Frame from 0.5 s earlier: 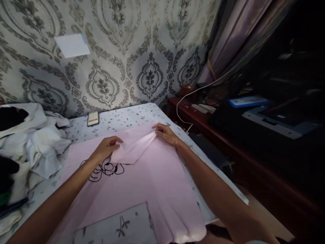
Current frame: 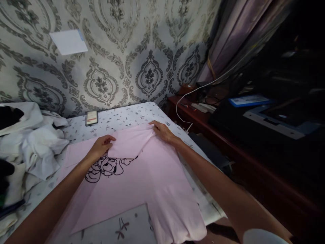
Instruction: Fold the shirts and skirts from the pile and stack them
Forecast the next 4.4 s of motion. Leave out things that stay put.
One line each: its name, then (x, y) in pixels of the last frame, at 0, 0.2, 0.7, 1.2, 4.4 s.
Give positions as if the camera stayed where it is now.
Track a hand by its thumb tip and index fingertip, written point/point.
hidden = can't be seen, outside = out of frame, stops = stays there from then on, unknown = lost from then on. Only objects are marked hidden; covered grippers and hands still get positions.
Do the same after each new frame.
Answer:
pink T-shirt with black print: (136, 175) (136, 175) (136, 175) (137, 176) (112, 156)
left hand: (113, 144)/(115, 141) (116, 143)/(117, 141) (133, 154)/(133, 157) (136, 153)/(135, 157) (92, 148)/(95, 144)
right hand: (154, 127)/(148, 124) (153, 127)/(148, 124) (153, 124)/(149, 127) (153, 124)/(152, 129) (172, 144)/(170, 149)

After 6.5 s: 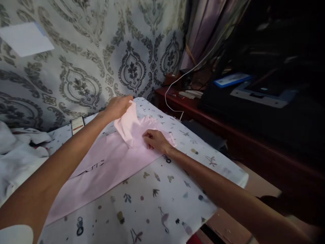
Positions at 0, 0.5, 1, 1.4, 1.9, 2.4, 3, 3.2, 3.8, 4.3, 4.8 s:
pink T-shirt with black print: (113, 159) (118, 159) (114, 157) (114, 158) (116, 157) (117, 157) (117, 157) (118, 156) (118, 156) (114, 159) (118, 155)
left hand: (130, 103)/(131, 101) (125, 109)/(126, 106) (67, 173)/(68, 175) (54, 187)/(51, 192) (56, 196)/(53, 191) (52, 183)/(51, 186) (50, 180)/(53, 177) (69, 178)/(71, 165) (72, 201)/(71, 179) (103, 134)/(104, 129) (122, 119)/(122, 116)
right hand: (145, 140)/(142, 140) (144, 139)/(141, 135) (139, 131)/(138, 127) (137, 131)/(138, 129) (137, 131)/(138, 131) (137, 131)/(138, 131) (136, 131)/(138, 131) (136, 131)/(138, 131) (136, 131)/(138, 131) (141, 127)/(138, 127) (148, 135)/(145, 138)

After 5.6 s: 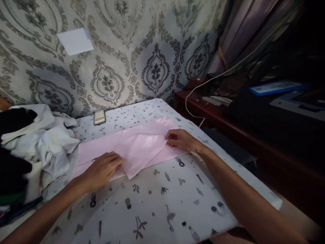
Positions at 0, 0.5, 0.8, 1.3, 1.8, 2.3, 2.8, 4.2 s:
left hand: (116, 163)/(120, 170) (132, 136)/(131, 137) (134, 130)/(132, 133) (129, 134)/(130, 133) (132, 133)/(132, 133) (133, 131)/(133, 131) (133, 131)/(132, 131) (126, 136)/(127, 136)
right hand: (167, 142)/(167, 141) (166, 138)/(164, 138) (169, 138)/(167, 139) (169, 137)/(166, 138) (175, 140)/(167, 133) (176, 139)/(169, 135) (176, 131)/(172, 131) (176, 132)/(171, 132)

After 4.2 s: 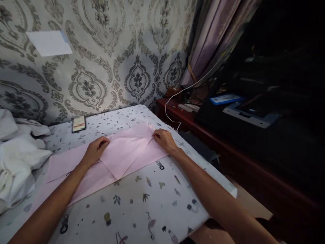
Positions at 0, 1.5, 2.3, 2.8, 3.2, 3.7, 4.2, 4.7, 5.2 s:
left hand: (108, 143)/(109, 143) (109, 143)/(109, 143) (106, 143)/(107, 143) (140, 136)/(143, 137) (142, 134)/(143, 135) (142, 133)/(144, 133) (136, 149)/(136, 140) (104, 147)/(106, 138) (62, 166)/(69, 159)
right hand: (157, 136)/(152, 137) (151, 138)/(152, 141) (157, 133)/(154, 130) (152, 139)/(151, 134) (155, 139)/(153, 133) (154, 140)/(152, 139) (138, 147)/(136, 138) (135, 150)/(134, 138) (100, 187)/(99, 165)

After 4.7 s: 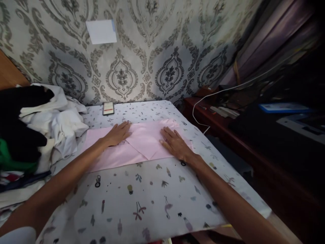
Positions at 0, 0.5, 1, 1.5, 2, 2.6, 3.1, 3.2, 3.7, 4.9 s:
pink T-shirt with black print: (135, 144) (132, 143) (132, 143) (134, 142) (144, 140) (153, 141) stops
left hand: (131, 132)/(131, 125) (97, 139)/(102, 135) (90, 139)/(94, 133) (91, 132)/(90, 129) (119, 114)/(118, 111) (143, 121)/(141, 121) (140, 119)/(139, 117) (143, 118)/(141, 117) (140, 133)/(144, 127) (124, 123)/(123, 126)
right hand: (159, 141)/(158, 130) (126, 163)/(126, 146) (88, 180)/(90, 163) (80, 165)/(78, 164) (120, 148)/(123, 148) (149, 143)/(152, 148) (147, 148)/(141, 138) (152, 147)/(148, 137) (145, 143)/(141, 133) (135, 129)/(133, 124)

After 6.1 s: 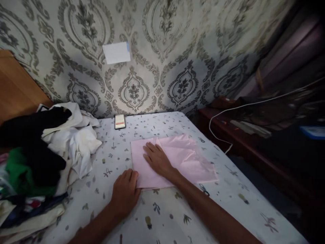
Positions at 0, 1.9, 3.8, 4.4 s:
pink T-shirt with black print: (169, 163) (168, 167) (167, 169) (165, 171)
left hand: (134, 188)/(140, 181) (144, 162)/(141, 160) (175, 165)/(175, 152) (153, 144)/(152, 143)
right hand: (146, 155)/(144, 149) (156, 137)/(155, 132) (185, 144)/(182, 140) (165, 156)/(168, 146)

